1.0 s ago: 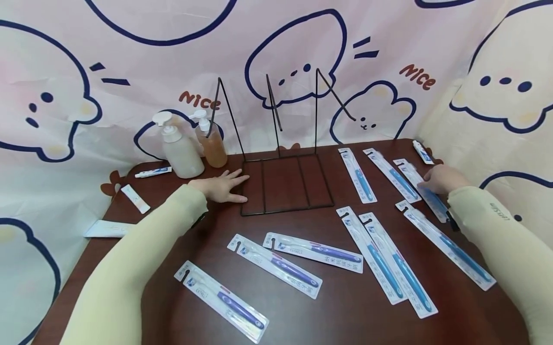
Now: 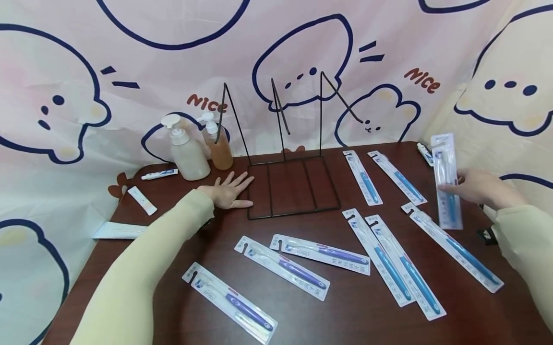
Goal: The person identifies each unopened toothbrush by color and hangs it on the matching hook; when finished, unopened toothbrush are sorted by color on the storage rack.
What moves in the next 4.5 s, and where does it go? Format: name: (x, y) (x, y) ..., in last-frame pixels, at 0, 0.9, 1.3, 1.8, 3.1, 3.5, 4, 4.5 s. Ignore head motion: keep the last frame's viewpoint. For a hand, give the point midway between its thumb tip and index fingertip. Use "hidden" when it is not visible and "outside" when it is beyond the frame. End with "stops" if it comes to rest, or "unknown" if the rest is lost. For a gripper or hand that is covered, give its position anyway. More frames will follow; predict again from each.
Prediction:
packaged blue toothbrush: (414, 185) (364, 161) (355, 153) (334, 130) (321, 111) stops
packaged blue toothbrush: (397, 178) (397, 178) (397, 178) (397, 178) (397, 178) (397, 178) (397, 178) (411, 159)

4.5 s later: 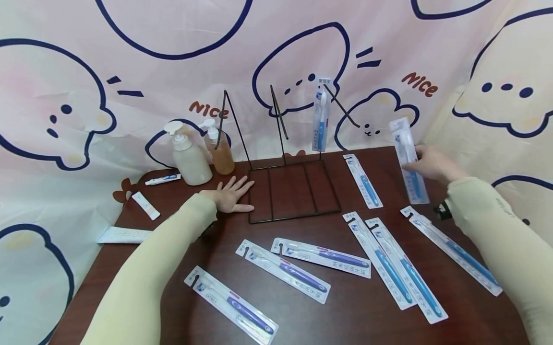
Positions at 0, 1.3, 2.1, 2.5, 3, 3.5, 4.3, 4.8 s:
packaged blue toothbrush: (410, 161) (341, 143) (327, 124) stops
packaged blue toothbrush: (364, 181) (364, 181) (364, 181) (364, 181) (364, 181) (362, 183) (379, 159) (361, 167)
right hand: (396, 161) (330, 143) (319, 125) (323, 134) (344, 159) (354, 177) (368, 153) (350, 163)

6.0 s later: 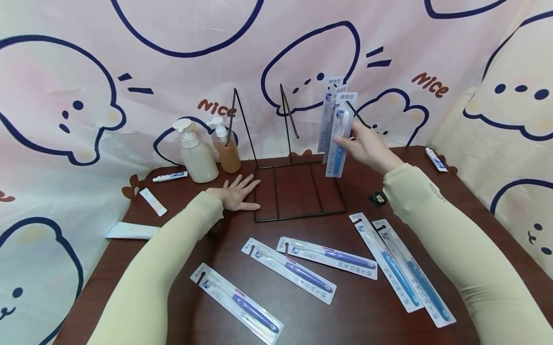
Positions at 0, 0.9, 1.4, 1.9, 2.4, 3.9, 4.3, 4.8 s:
packaged blue toothbrush: hidden (457, 250) (458, 248) (460, 249) (461, 251) (361, 153) (359, 158) (342, 138)
right hand: (332, 128) (378, 162) (435, 230) (437, 235) (437, 235) (359, 153) (359, 154) (343, 135)

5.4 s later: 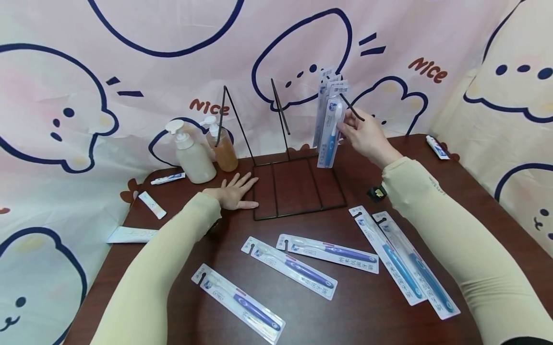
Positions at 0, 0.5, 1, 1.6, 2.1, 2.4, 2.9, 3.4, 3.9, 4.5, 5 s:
packaged blue toothbrush: (416, 265) (416, 265) (416, 265) (431, 261) (425, 234) (400, 188) (364, 160) (347, 148) (338, 134) stops
packaged blue toothbrush: (388, 255) (388, 255) (388, 255) (388, 255) (388, 255) (388, 255) (388, 255) (388, 255) (388, 255) (388, 255) (404, 254)
right hand: (333, 123) (343, 141) (381, 220) (405, 237) (407, 219) (394, 181) (358, 152) (341, 137) (332, 124) (355, 200) (374, 229)

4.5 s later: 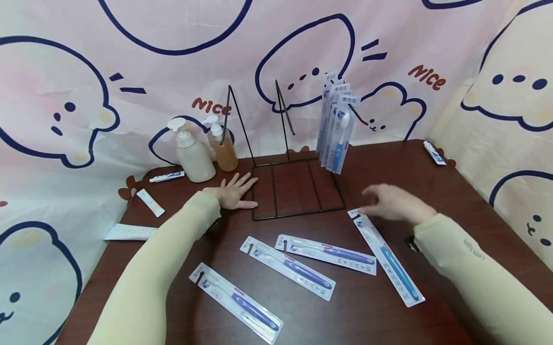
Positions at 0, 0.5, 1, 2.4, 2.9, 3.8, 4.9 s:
packaged blue toothbrush: (386, 257) (403, 255) (414, 228) (361, 155) (350, 144) (345, 142) (345, 142)
packaged purple toothbrush: (326, 254) (326, 254) (326, 254) (326, 254) (326, 254) (326, 254) (323, 231)
right hand: (354, 201) (373, 231) (391, 217) (352, 144) (340, 133) (342, 175) (323, 236)

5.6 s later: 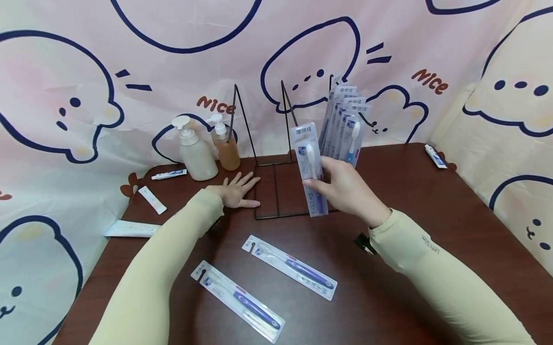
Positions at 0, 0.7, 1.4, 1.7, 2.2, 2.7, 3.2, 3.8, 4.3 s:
packaged purple toothbrush: (310, 170) (293, 140) (284, 119) stops
packaged purple toothbrush: (289, 266) (289, 266) (289, 266) (289, 266) (290, 267) (300, 264) (294, 240) (308, 173) (293, 147)
right hand: (300, 175) (283, 141) (278, 123) (279, 165) (276, 258) (295, 262) (302, 251) (301, 192) (286, 161)

